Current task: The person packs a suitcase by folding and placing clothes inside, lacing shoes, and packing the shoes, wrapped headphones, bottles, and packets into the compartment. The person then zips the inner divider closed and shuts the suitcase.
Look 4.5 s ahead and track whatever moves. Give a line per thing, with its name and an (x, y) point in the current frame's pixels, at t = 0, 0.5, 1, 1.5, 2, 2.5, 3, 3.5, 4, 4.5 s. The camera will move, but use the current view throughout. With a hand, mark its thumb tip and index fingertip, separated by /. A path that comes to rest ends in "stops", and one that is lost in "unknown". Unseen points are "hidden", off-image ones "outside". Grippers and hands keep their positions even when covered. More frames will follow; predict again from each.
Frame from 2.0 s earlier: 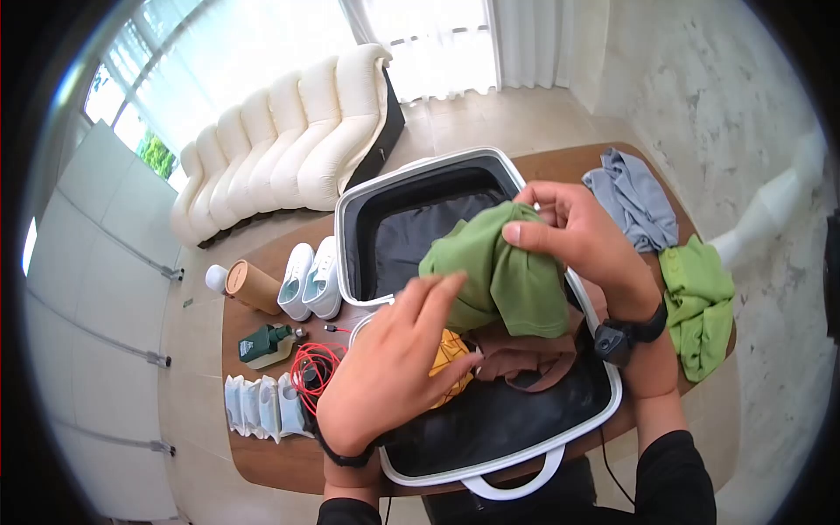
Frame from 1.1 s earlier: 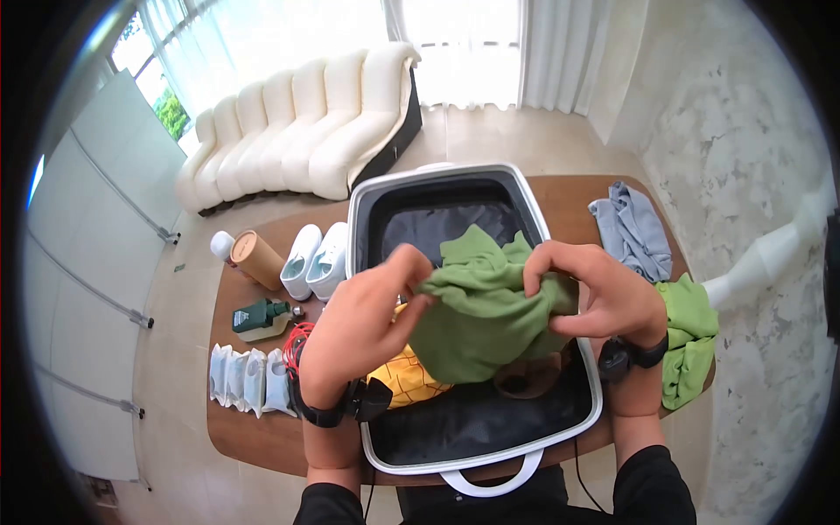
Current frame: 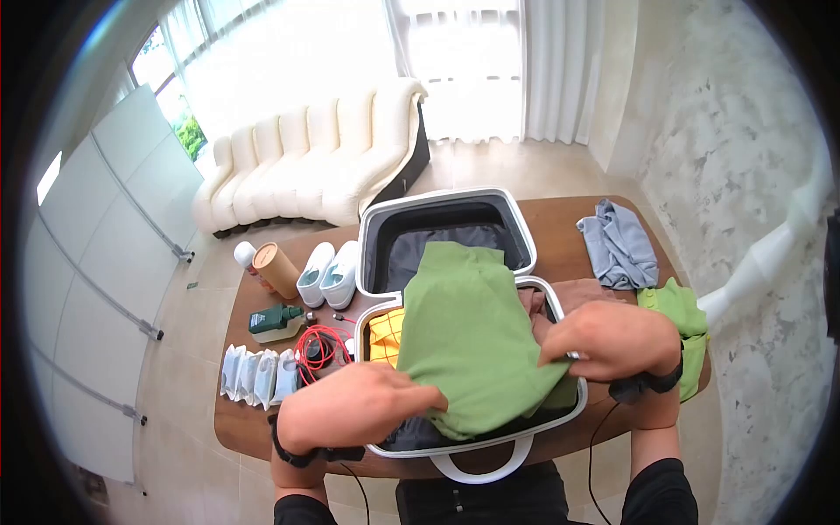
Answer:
olive green garment: (472, 339) (451, 258) (463, 272) (477, 270) (484, 256) (449, 249) (479, 281) (500, 283) (509, 273) (493, 269)
left hand: (400, 414)/(434, 404) (393, 216)/(395, 201) (445, 329)/(458, 277) (431, 299)/(448, 273) (441, 225)/(470, 206) (380, 190)/(404, 165) (438, 238)/(476, 217) (455, 233)/(466, 224) (486, 267)/(464, 254) (468, 224)/(444, 211)
right hand: (571, 370)/(553, 363) (512, 245)/(503, 228) (498, 278)/(488, 253) (533, 261)/(544, 252) (481, 282)/(492, 213) (518, 291)/(518, 274) (511, 290)/(508, 202) (496, 273)/(499, 256) (507, 249)/(509, 237) (507, 292)/(480, 251)

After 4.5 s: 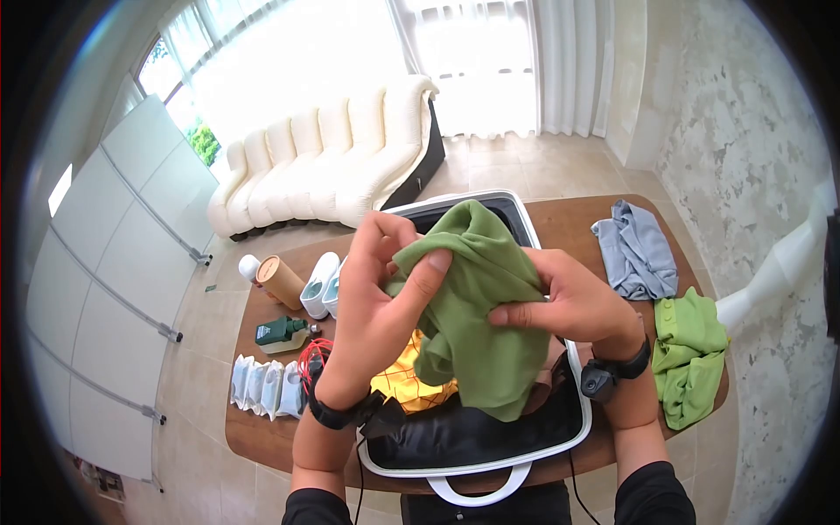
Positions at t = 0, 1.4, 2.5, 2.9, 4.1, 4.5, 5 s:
olive green garment: (475, 304) (506, 291) (453, 327) (464, 317) (430, 423) (425, 425) (417, 425)
left hand: (444, 256)/(417, 241) (492, 369)/(520, 310) (427, 339)/(431, 275) (392, 359)/(403, 335) (414, 435)/(416, 403) (410, 434)/(405, 396) (404, 452)/(400, 435)
right hand: (490, 332)/(466, 279) (519, 280)/(517, 235) (504, 329)/(479, 310) (494, 321)/(484, 277) (496, 308)/(494, 283) (517, 301)/(509, 275) (531, 292)/(521, 270)

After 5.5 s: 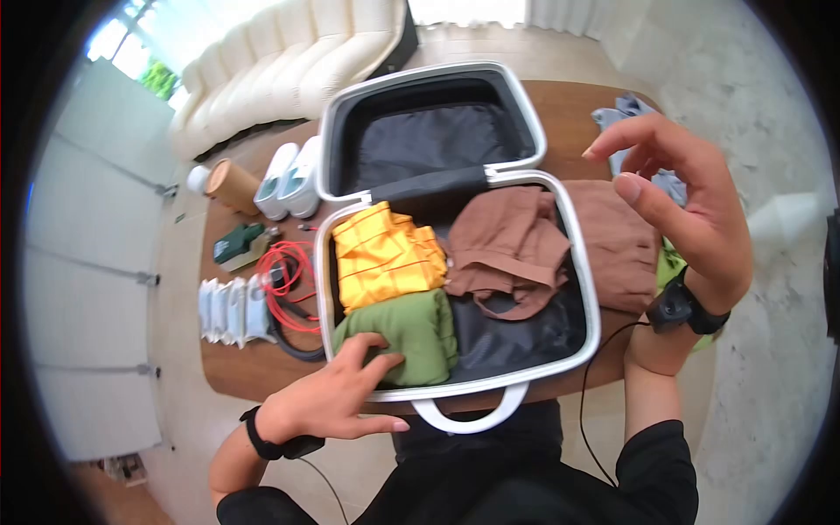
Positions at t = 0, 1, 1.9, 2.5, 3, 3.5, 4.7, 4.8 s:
folded brown shorts: (614, 245) (624, 179) (405, 187) (450, 227) (454, 267) (510, 327) (506, 329) (500, 330)
left hand: (405, 428)/(397, 359) (312, 326)/(301, 258) (403, 179)/(409, 154) (418, 221)/(391, 147) (401, 251)/(407, 213) (333, 236)/(317, 211) (327, 230)/(309, 210) (330, 230)/(312, 210)
right hand: (625, 190)/(611, 158) (633, 185)/(644, 157) (480, 208)/(471, 73) (469, 242)/(466, 205) (495, 257)/(471, 225) (519, 316)/(521, 301) (519, 329)/(527, 309) (519, 327)/(520, 303)

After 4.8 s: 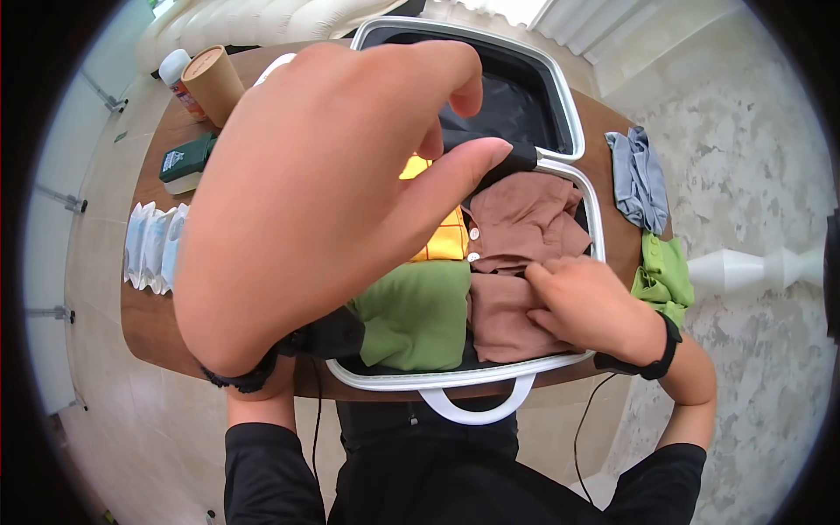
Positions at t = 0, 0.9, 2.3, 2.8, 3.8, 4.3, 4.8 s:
lime green shorts: (664, 291) (664, 291) (620, 27) (627, 14) outside (614, 164) (631, 148)
lime green top: (663, 257) (663, 257) hidden hidden (649, 241) (736, 254) (736, 254)
left hand: (478, 151)/(452, 113) (470, 138)/(452, 105) (570, 152)/(510, 39) (603, 192)/(569, 48) outside (561, 264)/(583, 132) (605, 128)/(571, 121)
right hand: (541, 316)/(543, 293) (658, 237)/(662, 222) (697, 52)/(663, 22) (749, 75)/(710, 19) (727, 243)/(728, 242) (625, 241)/(643, 91) (629, 185)/(660, 144)

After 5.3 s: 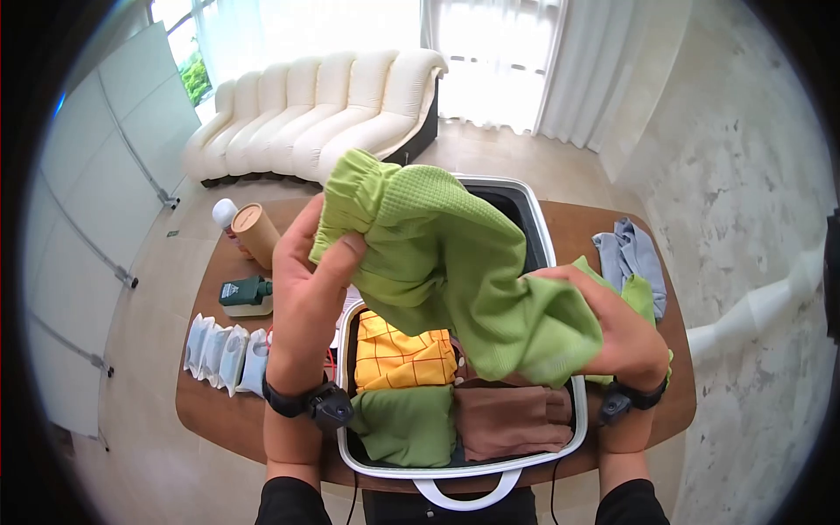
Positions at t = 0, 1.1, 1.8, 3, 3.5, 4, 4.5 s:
lime green shorts: (453, 262) (481, 313) (480, 325) (493, 307) (491, 315) (492, 309) (516, 316)
left hand: (361, 233)/(367, 192) (455, 306)/(435, 276) (438, 312)/(420, 254) (447, 340)/(462, 272) (434, 297)/(431, 269) (436, 268)/(435, 238) (486, 339)/(469, 267)
right hand: (545, 360)/(527, 279) (506, 328)/(515, 281) (515, 327)/(503, 295) (546, 301)/(541, 263) (541, 298)/(552, 280) (552, 277)/(561, 261) (537, 302)/(546, 284)

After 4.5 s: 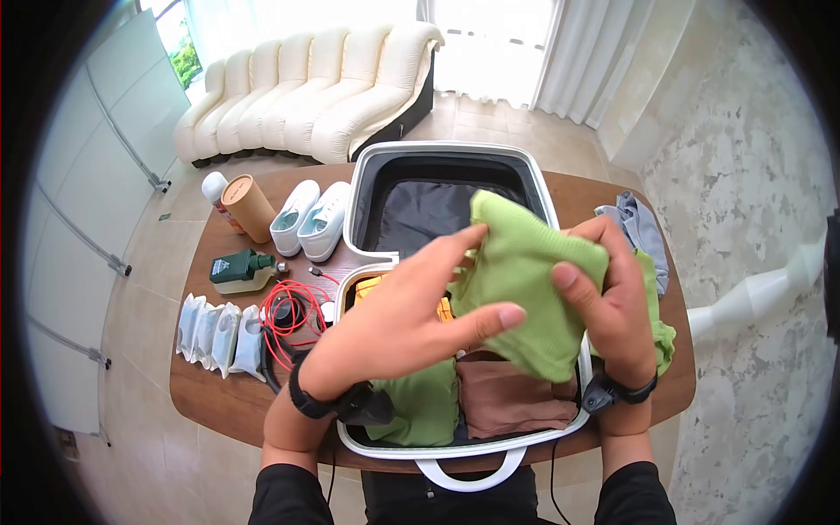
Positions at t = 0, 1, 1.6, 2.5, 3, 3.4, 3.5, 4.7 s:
lime green shorts: (529, 282) (573, 258) (475, 306) (452, 322) (463, 318) stops
lime green top: (658, 328) (658, 328) (658, 328) (658, 328) (658, 328) (658, 328) (612, 299) (689, 209)
left hand: (496, 307)/(476, 230) (401, 232)/(397, 196) (359, 221)/(361, 193) (367, 221)/(365, 196) (364, 229)/(363, 203) (367, 230)/(369, 215) (373, 231)/(376, 218) (411, 269)/(412, 251)
right hand: (553, 267)/(561, 248) (591, 225)/(585, 202) (478, 285)/(511, 271) (471, 328)/(432, 303) (465, 295)/(454, 278) (626, 306)/(645, 273) (617, 319)/(640, 285) (740, 152)/(740, 143)

